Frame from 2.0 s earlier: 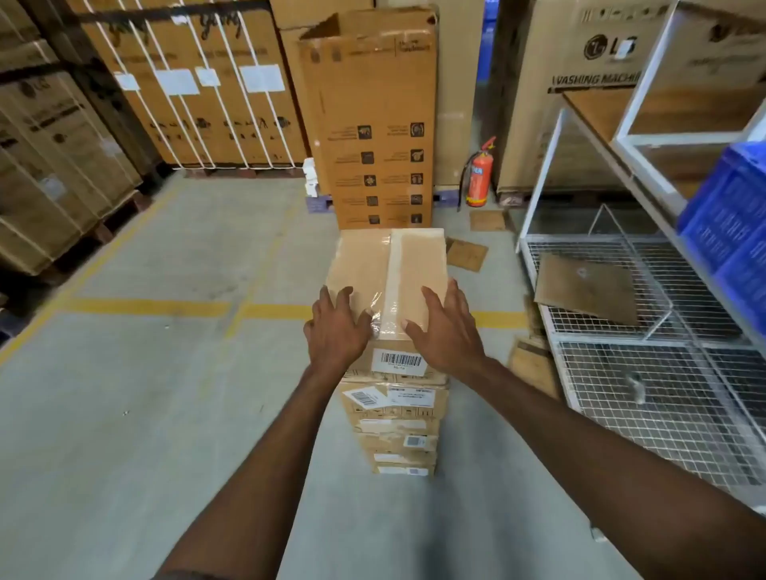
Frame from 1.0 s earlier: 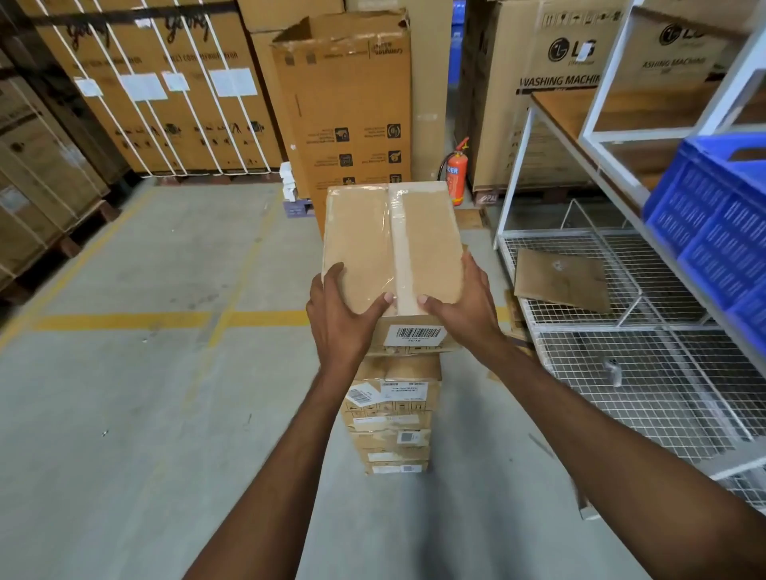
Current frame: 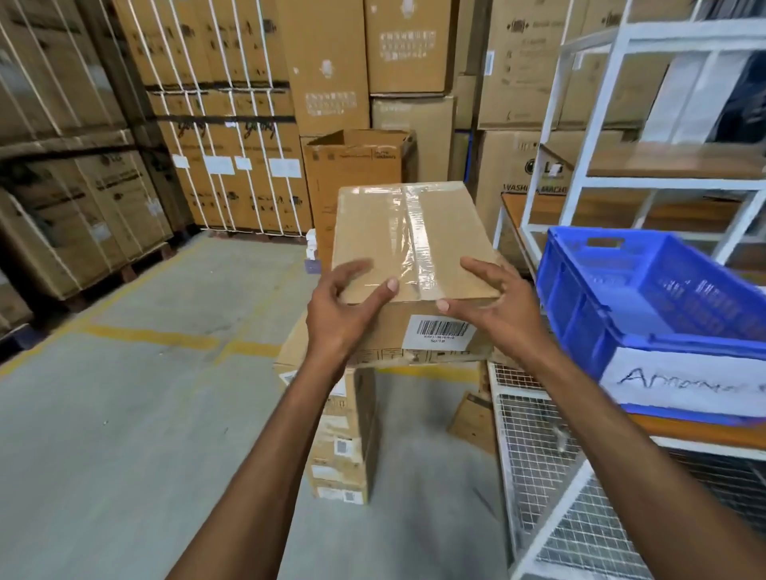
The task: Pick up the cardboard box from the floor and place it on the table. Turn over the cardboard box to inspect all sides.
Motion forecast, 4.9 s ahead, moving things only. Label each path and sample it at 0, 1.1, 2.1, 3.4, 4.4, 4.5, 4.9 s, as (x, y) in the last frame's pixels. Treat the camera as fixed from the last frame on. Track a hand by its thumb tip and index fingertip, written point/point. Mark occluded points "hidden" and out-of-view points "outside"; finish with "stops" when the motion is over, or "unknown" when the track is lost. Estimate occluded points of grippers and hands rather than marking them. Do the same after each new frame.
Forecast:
taped cardboard box with barcode label: (414, 271) outside outside outside outside outside outside
left hand: (395, 279)/(366, 256) outside outside outside outside outside outside
right hand: (437, 306)/(459, 258) outside outside outside outside outside outside

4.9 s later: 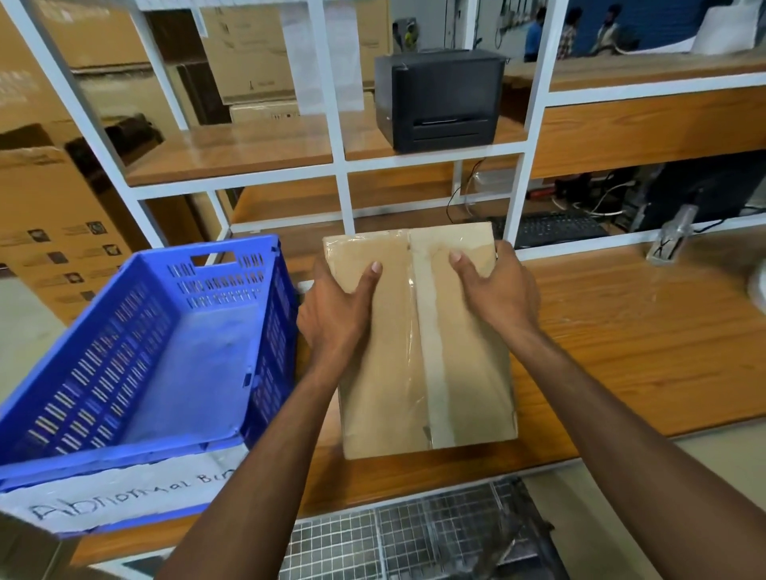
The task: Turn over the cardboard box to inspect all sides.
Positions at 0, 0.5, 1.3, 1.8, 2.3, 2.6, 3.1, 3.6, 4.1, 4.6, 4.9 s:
taped cardboard box with barcode label: (421, 341) (421, 337) (420, 330) (413, 321) (412, 326) (416, 358) (416, 361) (410, 323) (409, 318) (415, 341) (417, 342)
left hand: (377, 261)/(335, 255) (387, 296)/(331, 264) (397, 362)/(338, 296) (397, 408)/(347, 326) (406, 422)/(339, 337) (389, 374)/(349, 331) (368, 315)/(315, 294) (380, 310)/(309, 281) (383, 344)/(320, 241) (385, 293)/(358, 269) (388, 321)/(354, 273)
right hand: (454, 250)/(484, 251) (450, 285)/(487, 255) (446, 359)/(490, 285) (451, 381)/(483, 309) (448, 401)/(488, 321) (459, 360)/(476, 316) (456, 318)/(498, 271) (449, 310)/(497, 258) (454, 299)/(503, 238) (457, 287)/(486, 260) (456, 314)/(488, 266)

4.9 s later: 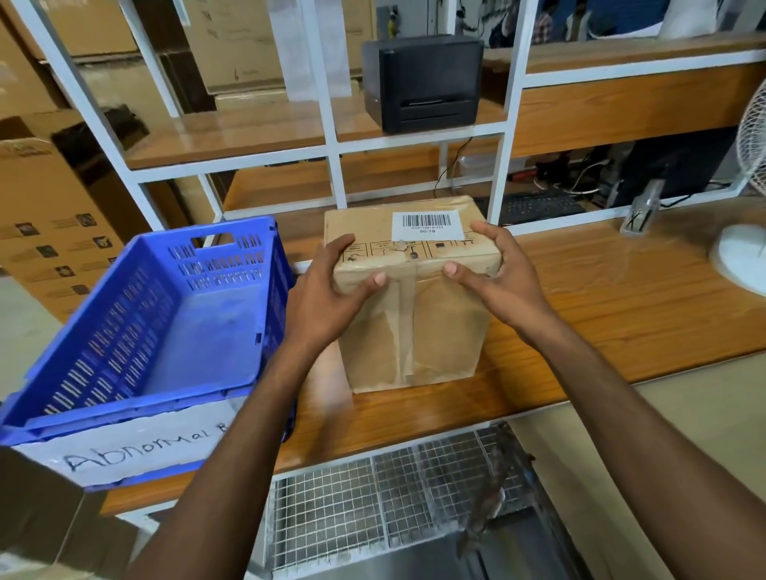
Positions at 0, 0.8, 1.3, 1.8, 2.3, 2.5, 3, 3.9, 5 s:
taped cardboard box with barcode label: (410, 293) (408, 304) (408, 294) (404, 286) (399, 272) (399, 274) (400, 292) (405, 286) (395, 264)
left hand: (385, 271)/(352, 235) (379, 258)/(325, 234) (382, 279)/(327, 246) (386, 310)/(329, 268) (388, 323)/(332, 282) (395, 347)/(336, 284) (388, 334)/(347, 281) (379, 317)/(310, 233) (365, 320)/(315, 214)
right hand: (444, 265)/(471, 225) (431, 242)/(479, 209) (426, 269)/(473, 226) (427, 293)/(470, 251) (432, 311)/(465, 276) (432, 329)/(467, 277) (429, 316)/(461, 260) (426, 294)/(474, 220) (433, 309)/(462, 184)

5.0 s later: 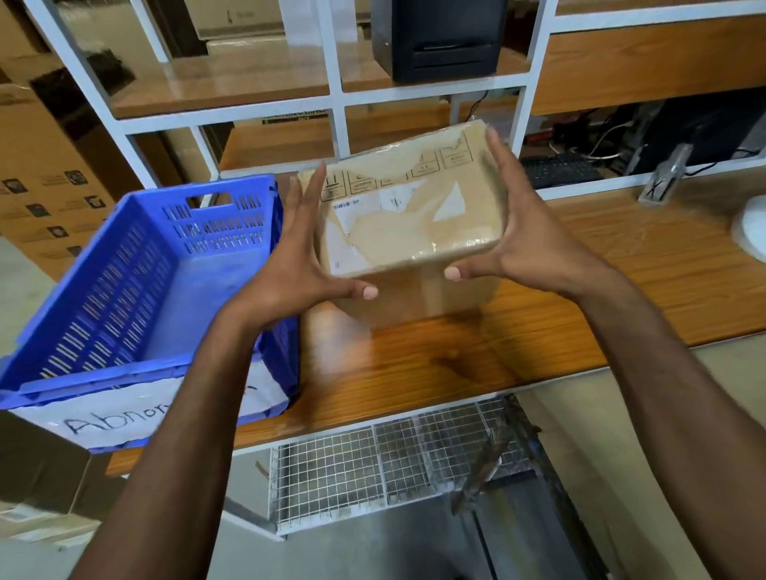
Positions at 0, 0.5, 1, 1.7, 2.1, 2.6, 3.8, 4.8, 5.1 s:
taped cardboard box with barcode label: (409, 227) (421, 257) (411, 219) (417, 230) (439, 235) (423, 276) (413, 230) (411, 272) (414, 280)
left hand: (376, 288)/(321, 169) (385, 266)/(366, 200) (390, 264)/(319, 177) (405, 239)/(350, 170) (377, 216)/(380, 180) (403, 205)/(402, 229) (370, 176)/(350, 191) (383, 169)/(336, 166) (356, 136)/(338, 151)
right hand: (449, 277)/(487, 137) (455, 259)/(467, 178) (452, 260)/(461, 181) (460, 273)/(478, 151) (481, 242)/(516, 153) (436, 282)/(431, 206) (425, 190)/(456, 168) (421, 157)/(443, 164) (437, 135)/(455, 165)

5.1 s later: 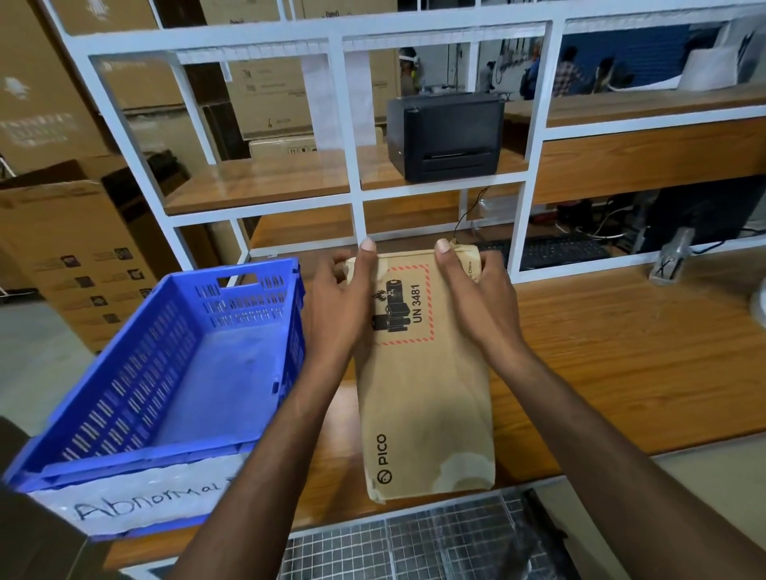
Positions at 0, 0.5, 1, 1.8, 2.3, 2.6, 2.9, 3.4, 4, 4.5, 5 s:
taped cardboard box with barcode label: (421, 371) (429, 370) (430, 362) (425, 353) (426, 352) (426, 347) (423, 345) (421, 340) (407, 322) (405, 319) (405, 325)
left hand: (368, 245)/(353, 252) (383, 263)/(369, 264) (400, 277)/(369, 258) (398, 272)/(360, 245) (406, 297)/(380, 279) (410, 332)/(374, 301) (408, 329)/(376, 301) (409, 338)/(371, 320) (392, 328)/(354, 307) (396, 335)/(364, 307) (404, 360)/(370, 319)
right hand: (439, 244)/(458, 263) (442, 252)/(468, 262) (441, 275)/(467, 262) (451, 255)/(458, 253) (436, 295)/(464, 264) (440, 307)/(458, 278) (440, 322)/(457, 296) (449, 329)/(466, 306) (431, 311)/(454, 293) (428, 327)/(454, 298) (434, 356)/(451, 315)

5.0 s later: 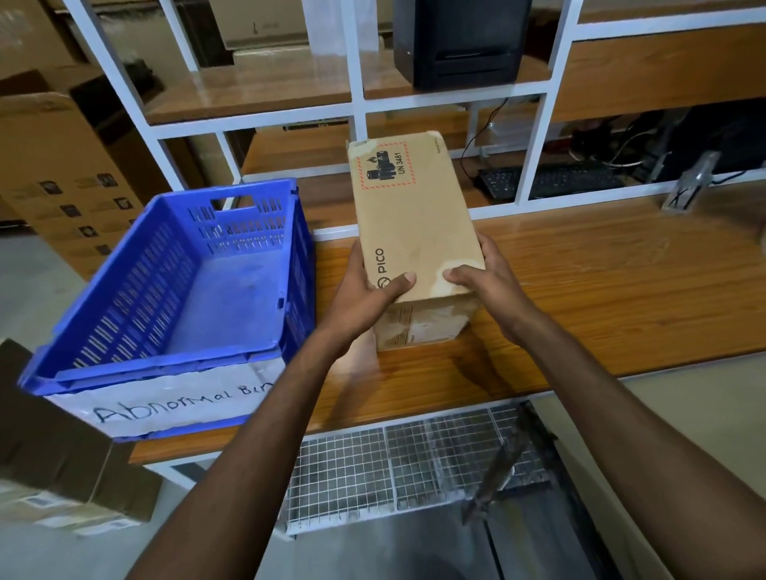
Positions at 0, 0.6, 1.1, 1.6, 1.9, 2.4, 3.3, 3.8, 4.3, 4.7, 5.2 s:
taped cardboard box with barcode label: (414, 242) (425, 274) (447, 284) (441, 258) (437, 239) (434, 238) (426, 232) (426, 233) (435, 275) (433, 275) (432, 264)
left hand: (413, 275)/(378, 236) (405, 260)/(379, 235) (410, 205)/(385, 205) (405, 204)/(385, 200) (406, 203)/(365, 184) (407, 235)/(381, 190) (416, 242)/(367, 193) (408, 232)/(364, 203) (407, 201)/(366, 178) (413, 184)/(368, 163) (404, 188)/(378, 179)
right hand: (444, 273)/(461, 233) (455, 244)/(475, 215) (473, 203)/(499, 185) (459, 207)/(490, 162) (454, 189)/(490, 165) (449, 233)/(486, 171) (462, 221)/(494, 186) (457, 222)/(484, 192) (464, 198)/(485, 163) (462, 180)/(486, 153) (456, 193)/(471, 168)

